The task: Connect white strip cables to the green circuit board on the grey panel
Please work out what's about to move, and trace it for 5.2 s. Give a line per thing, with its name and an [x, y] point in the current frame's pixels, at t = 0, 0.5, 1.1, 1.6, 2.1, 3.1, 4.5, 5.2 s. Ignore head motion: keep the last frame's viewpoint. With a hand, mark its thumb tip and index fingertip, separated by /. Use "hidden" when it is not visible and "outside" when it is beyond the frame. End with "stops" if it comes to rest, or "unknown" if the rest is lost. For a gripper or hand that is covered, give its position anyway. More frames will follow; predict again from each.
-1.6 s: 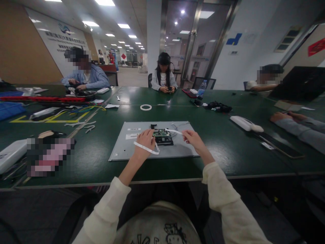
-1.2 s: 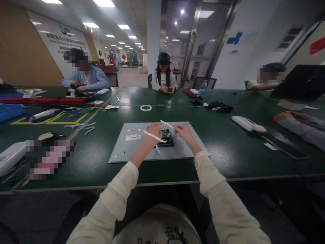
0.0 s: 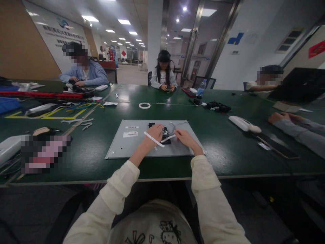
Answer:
white strip cable: [154, 140] [155, 153] [157, 155] [158, 154] [158, 154] [156, 134] [152, 125] [151, 125]
left hand: [161, 132]/[166, 128] [162, 142]/[166, 139] [165, 145]/[169, 139] [164, 145]/[168, 142] [163, 144]/[168, 139] [142, 122]/[147, 125] [147, 126]/[147, 129] [147, 125]/[146, 129]
right hand: [175, 133]/[177, 137] [177, 133]/[179, 137] [172, 137]/[177, 139] [172, 138]/[180, 137] [175, 137]/[175, 138] [164, 135]/[166, 141] [155, 125]/[157, 127] [153, 125]/[157, 127]

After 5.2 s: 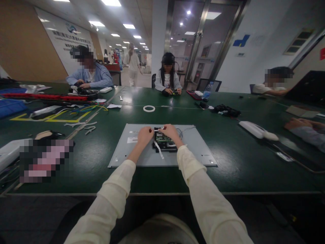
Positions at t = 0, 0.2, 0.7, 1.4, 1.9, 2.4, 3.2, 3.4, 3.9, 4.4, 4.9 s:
left hand: [152, 130]/[152, 134] [153, 131]/[152, 134] [153, 131]/[151, 134] [146, 130]/[146, 132] [149, 131]/[148, 133] [152, 131]/[150, 132] [148, 132]/[148, 132] [148, 131]/[148, 133] [148, 131]/[149, 133] [149, 132]/[149, 132] [144, 128]/[145, 129]
right hand: [159, 130]/[163, 132] [159, 131]/[162, 132] [159, 132]/[162, 132] [164, 130]/[162, 129] stops

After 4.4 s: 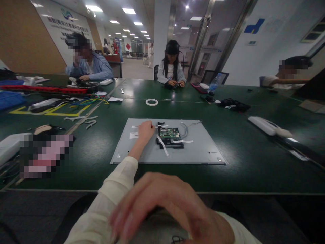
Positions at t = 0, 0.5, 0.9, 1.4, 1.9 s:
grey flat panel: [166, 140] [166, 140] [168, 140] [196, 137] [223, 138]
left hand: [152, 127]/[152, 128] [147, 123]/[148, 124] [147, 123]/[147, 124] [147, 124]/[147, 126] [153, 129]/[154, 131]
right hand: outside/[111, 220] [152, 164]/[145, 152] [150, 161]/[146, 149] [163, 137]/[164, 130] [190, 125]/[193, 123]

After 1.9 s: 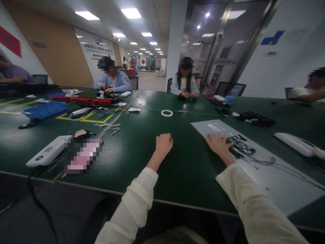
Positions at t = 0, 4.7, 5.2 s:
grey flat panel: [245, 155] [285, 160] [285, 160]
left hand: [171, 139]/[171, 142] [183, 147]/[182, 149] [182, 147]/[182, 149]

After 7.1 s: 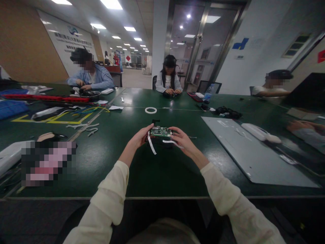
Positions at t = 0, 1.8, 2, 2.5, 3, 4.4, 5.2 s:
grey flat panel: [247, 147] [247, 147] [247, 147] [247, 147] [247, 147] [242, 147] [222, 145]
green circuit board on black bracket: [161, 133] [161, 139] [161, 138] hidden hidden [157, 136] [152, 130]
white strip cable: hidden hidden [242, 129] [141, 135] [141, 139] [135, 137] [125, 137]
left hand: [155, 125]/[157, 130] [156, 138]/[155, 139] [156, 138]/[155, 139] unknown
right hand: [171, 137]/[169, 129] [243, 135]/[246, 137] [243, 129]/[241, 130] [141, 132]/[139, 122] [142, 136]/[144, 125] [208, 136]/[208, 131] [192, 140]/[190, 134]

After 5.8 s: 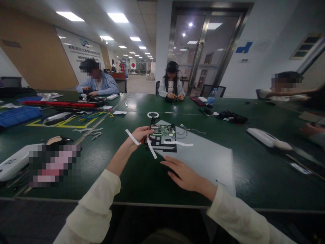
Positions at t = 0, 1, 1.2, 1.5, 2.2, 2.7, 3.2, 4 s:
grey flat panel: [189, 152] [170, 156] [167, 156] stops
green circuit board on black bracket: [163, 134] [164, 149] [164, 149] [163, 149] [163, 151] stops
white strip cable: [133, 138] [145, 150] [146, 151] [135, 154] [133, 159] [132, 161] [134, 172] [138, 177]
left hand: [155, 132]/[157, 129] [157, 146]/[155, 148] [155, 144]/[152, 146] [147, 144]/[149, 141] [146, 150]/[147, 144] [146, 150]/[146, 144] [154, 161]/[156, 147] [159, 163]/[163, 150]
right hand: [170, 174]/[162, 163] [170, 191]/[159, 190] [170, 191]/[159, 189] [171, 190]/[160, 188] [171, 170]/[168, 145] [173, 170]/[169, 145] [173, 170]/[169, 145] [179, 157]/[177, 149]

